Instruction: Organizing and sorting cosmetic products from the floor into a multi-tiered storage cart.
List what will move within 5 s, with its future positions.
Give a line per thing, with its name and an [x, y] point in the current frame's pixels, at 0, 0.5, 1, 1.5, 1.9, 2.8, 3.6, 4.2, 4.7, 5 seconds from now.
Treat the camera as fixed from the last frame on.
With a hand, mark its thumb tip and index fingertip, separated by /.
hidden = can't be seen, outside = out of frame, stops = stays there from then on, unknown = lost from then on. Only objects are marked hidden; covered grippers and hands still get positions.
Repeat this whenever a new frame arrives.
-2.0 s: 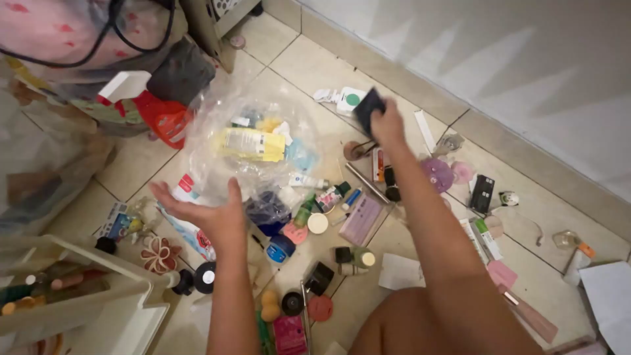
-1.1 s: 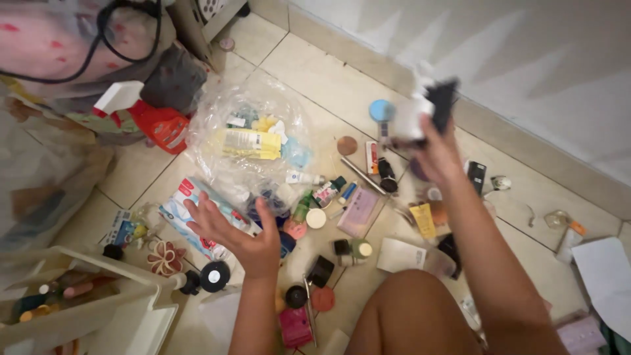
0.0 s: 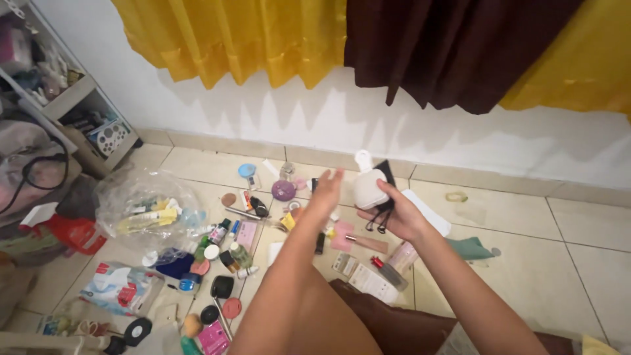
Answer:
black pouch and white case bunch: [373, 187] [585, 268] outside hidden hidden hidden hidden hidden hidden hidden
left hand: [340, 171]/[331, 174] [332, 156]/[334, 158] [318, 136]/[321, 140] [308, 139]/[313, 144] [206, 162]/[211, 163] [86, 263]/[99, 254] [60, 263]/[47, 252] [80, 253]/[69, 243] [62, 281]/[54, 265] [88, 268]/[75, 254]
right hand: [383, 182]/[367, 186] [586, 258]/[577, 258] outside outside [366, 195]/[363, 177] [129, 277]/[115, 264] [86, 282]/[74, 260] [85, 300]/[68, 257] [87, 307]/[61, 272] [117, 279]/[90, 251]

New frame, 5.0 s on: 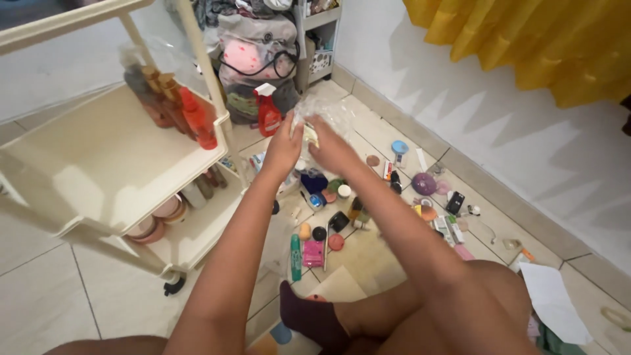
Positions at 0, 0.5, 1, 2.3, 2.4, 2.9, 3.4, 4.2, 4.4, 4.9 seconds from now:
left hand: [302, 126]/[292, 113] [336, 73]/[322, 58] [333, 51]/[319, 36] [332, 78]/[323, 67] [335, 81]/[328, 65] [342, 85]/[340, 51] [357, 88]/[342, 53] [336, 133]/[318, 112] [328, 136]/[312, 117] [328, 167]/[327, 161]
right hand: [310, 146]/[307, 116] [351, 116]/[340, 75] [349, 97]/[333, 60] [342, 99]/[334, 69] [346, 99]/[339, 66] [377, 74]/[359, 40] [360, 100]/[363, 62] [352, 141]/[369, 122] [350, 150]/[366, 130] [346, 164]/[352, 154]

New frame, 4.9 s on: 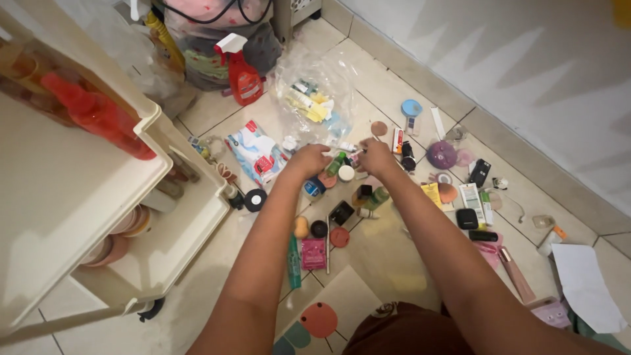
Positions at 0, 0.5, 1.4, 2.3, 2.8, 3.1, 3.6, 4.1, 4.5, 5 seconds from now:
left hand: [332, 160]/[331, 149] [337, 178]/[335, 154] [328, 154]/[333, 152] [428, 180]/[424, 122] [403, 213]/[398, 182] [394, 201]/[399, 188] [398, 203]/[403, 189] [399, 205]/[402, 192] [401, 207]/[407, 190] [411, 213]/[412, 190]
right hand: [355, 154]/[363, 138] [347, 170]/[339, 146] [342, 177]/[342, 170] [429, 144]/[461, 107] [414, 187]/[438, 152] [413, 209]/[424, 174] [413, 211]/[417, 190] [415, 209]/[419, 196] [415, 211]/[420, 199] [412, 209]/[418, 192]

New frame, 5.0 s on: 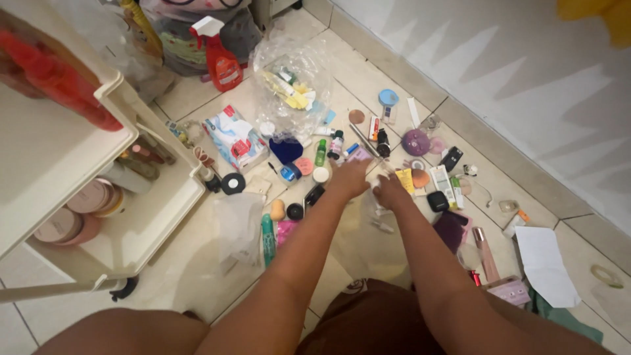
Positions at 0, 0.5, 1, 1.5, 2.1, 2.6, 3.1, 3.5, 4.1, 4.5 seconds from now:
blue velvet jewelry box: [286, 149] [286, 149] [286, 149] [286, 149] [286, 149] [292, 133] [294, 134] [292, 133] [297, 106] [285, 113]
clear green bottle with green cap: [344, 185] [344, 185] [358, 184] [305, 204] stops
left hand: [367, 187]/[370, 166] [303, 127]/[302, 119] [304, 164]/[303, 157] [311, 171]/[303, 165] [299, 146]/[285, 104] [300, 142]/[308, 132] [301, 143]/[308, 134] [299, 142]/[305, 134] [286, 99]/[301, 104] [279, 109]/[290, 104]
right hand: [373, 190]/[379, 175] [357, 149]/[352, 150] [318, 165]/[315, 163] [317, 171]/[319, 170] [321, 156]/[318, 133] [311, 163]/[311, 145] [312, 164]/[310, 144] [311, 165]/[307, 145] [323, 117]/[321, 120] [290, 113]/[305, 97]

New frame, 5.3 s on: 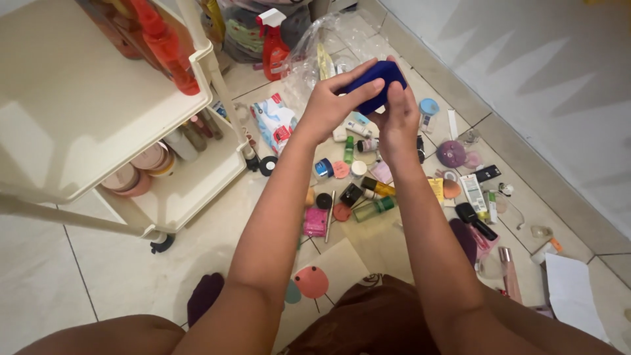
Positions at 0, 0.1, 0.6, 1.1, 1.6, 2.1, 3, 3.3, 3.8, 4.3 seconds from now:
blue velvet jewelry box: [376, 87] [375, 88] [396, 82] [414, 113] [391, 125] [416, 129] [459, 131] [497, 128] [491, 101] [472, 86]
left hand: [377, 86]/[376, 62] [376, 89]/[375, 66] [418, 114]/[413, 53] [469, 173]/[493, 137] [439, 144]/[455, 118] [454, 169]/[476, 150] [432, 149]/[450, 126] [467, 147]/[472, 114] [441, 125]/[461, 88] [404, 99]/[416, 65]
right hand: [402, 85]/[390, 62] [400, 85]/[391, 62] [414, 91]/[381, 70] [428, 108]/[411, 91] [399, 123]/[384, 112] [418, 130]/[399, 109] [484, 95]/[446, 85] [535, 85]/[473, 83] [508, 72]/[442, 66] [495, 67]/[445, 47]

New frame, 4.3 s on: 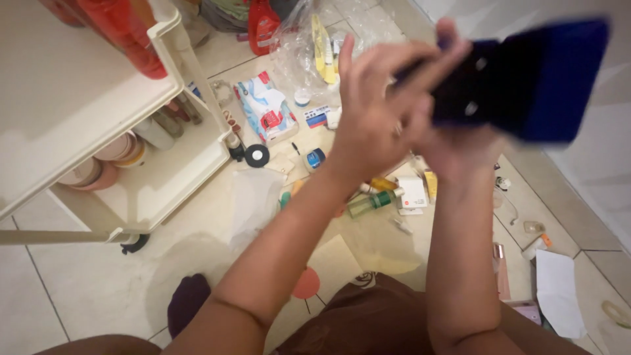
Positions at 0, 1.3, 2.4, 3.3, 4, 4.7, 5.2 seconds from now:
blue velvet jewelry box: [503, 84] [414, 114] [394, 107] [389, 112] [387, 111] [380, 113] [388, 112]
silver pendant necklace: hidden hidden [408, 69] [374, 103] [367, 109] [377, 110] hidden
left hand: [415, 92]/[434, 54] [338, 117]/[338, 116] [407, 40]/[417, 33] [373, 88]/[376, 80] [372, 76]/[372, 64] [429, 124]/[429, 109] [415, 119]/[407, 103]
right hand: [514, 60]/[461, 33] [416, 110]/[400, 101] [397, 97]/[373, 89] [392, 101]/[372, 96] [394, 102]/[376, 92] [393, 108]/[383, 95] [410, 113]/[389, 95]

